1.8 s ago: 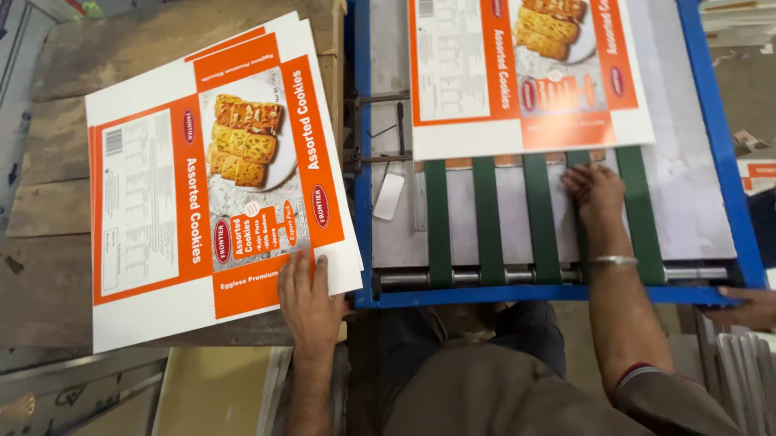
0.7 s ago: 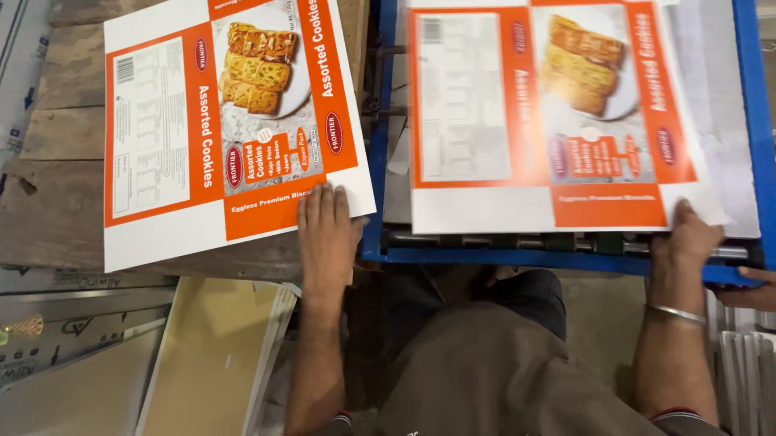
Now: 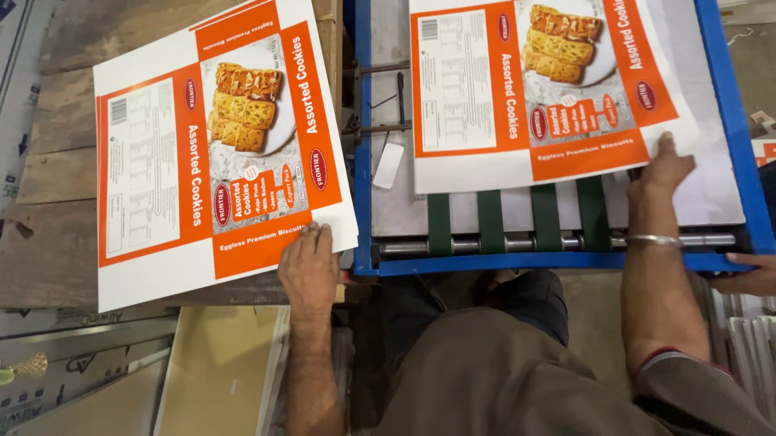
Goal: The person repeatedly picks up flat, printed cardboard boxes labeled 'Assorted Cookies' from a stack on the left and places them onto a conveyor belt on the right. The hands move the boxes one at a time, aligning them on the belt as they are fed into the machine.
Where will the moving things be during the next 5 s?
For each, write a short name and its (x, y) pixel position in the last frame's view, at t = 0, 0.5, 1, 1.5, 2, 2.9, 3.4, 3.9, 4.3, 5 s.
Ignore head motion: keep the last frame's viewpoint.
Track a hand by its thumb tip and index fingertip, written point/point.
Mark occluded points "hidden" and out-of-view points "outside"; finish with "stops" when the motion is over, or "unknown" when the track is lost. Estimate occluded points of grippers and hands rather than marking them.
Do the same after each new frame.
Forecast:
orange and white cookie box sheet: (543, 75) (551, 56) (551, 56) hidden hidden hidden hidden hidden hidden hidden
orange and white cookie box sheet: (218, 151) (217, 160) (372, 163) (560, 134) (557, 122) (551, 99) (551, 99) hidden hidden hidden
orange and white cookie box sheet: hidden hidden (217, 162) (217, 162) (217, 162) (226, 162) (443, 149) (553, 153) (553, 141) (532, 82)
left hand: (331, 246)/(325, 225) (289, 242)/(285, 221) (453, 275)/(437, 239) (337, 238)/(328, 219) (328, 241)/(325, 225) (323, 235)/(320, 212) (409, 257)/(393, 225) (328, 234)/(327, 214) (327, 235)/(327, 214) (329, 248)/(321, 220)
right hand: (667, 132)/(671, 133) (573, 190)/(561, 186) (518, 214)/(517, 193) (674, 223)/(695, 206) (669, 196)/(688, 182) (547, 215)/(532, 203) (583, 204)/(589, 181) (669, 243)/(691, 224) (664, 225)/(684, 205) (589, 206)/(579, 200)

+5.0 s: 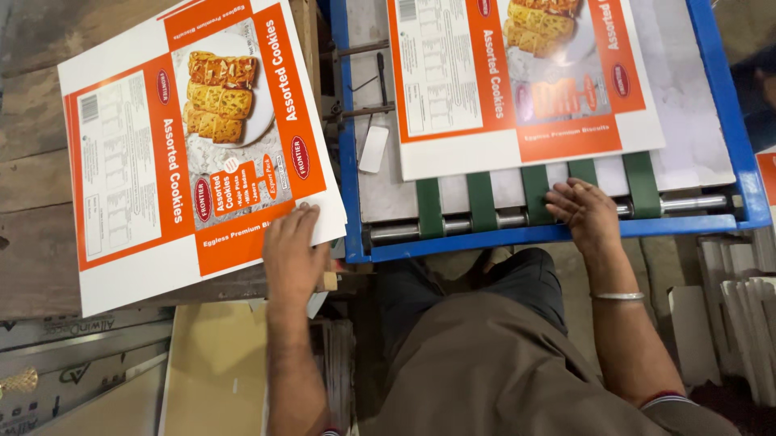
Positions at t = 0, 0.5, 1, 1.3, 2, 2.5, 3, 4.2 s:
orange and white cookie box sheet: (196, 155) (280, 151) (471, 129) (551, 122) (538, 95) (523, 51) (523, 51) hidden
orange and white cookie box sheet: hidden (193, 148) (193, 148) (193, 148) (193, 148) (193, 148) (249, 151) (548, 126)
left hand: (321, 237)/(312, 208) (398, 234)/(393, 202) (365, 238)/(338, 207) (316, 218)/(312, 198) (316, 227)/(312, 205) (315, 230)/(303, 201) (378, 224)/(375, 193) (314, 209)/(308, 192)
right hand: (580, 186)/(570, 180) (477, 221)/(460, 208) (612, 189)/(627, 168) (662, 220)/(684, 203) (652, 161)/(667, 154) (563, 189)/(553, 183) (475, 223)/(456, 208) (677, 208)/(697, 183)

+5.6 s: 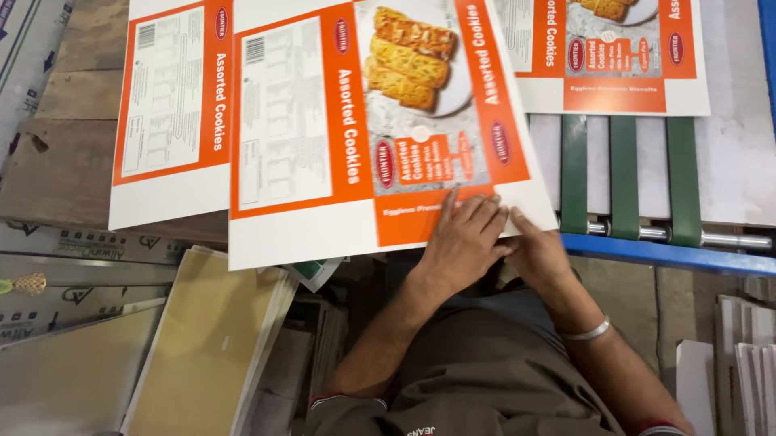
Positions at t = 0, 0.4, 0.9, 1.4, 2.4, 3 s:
orange and white cookie box sheet: (382, 119) (569, 131) (602, 155) (595, 114) (594, 65) hidden
orange and white cookie box sheet: (176, 103) (176, 103) (176, 103) (176, 103) (368, 125) (588, 113)
left hand: (495, 246)/(496, 209) (381, 198)/(367, 165) (352, 197)/(353, 176) (352, 207)/(352, 181) (479, 241)/(478, 204) (350, 186)/(345, 161)
right hand: (520, 213)/(512, 194) (705, 226)/(727, 204) (725, 269)/(747, 245) (709, 201)/(718, 190) (508, 213)/(498, 192) (712, 225)/(739, 212)

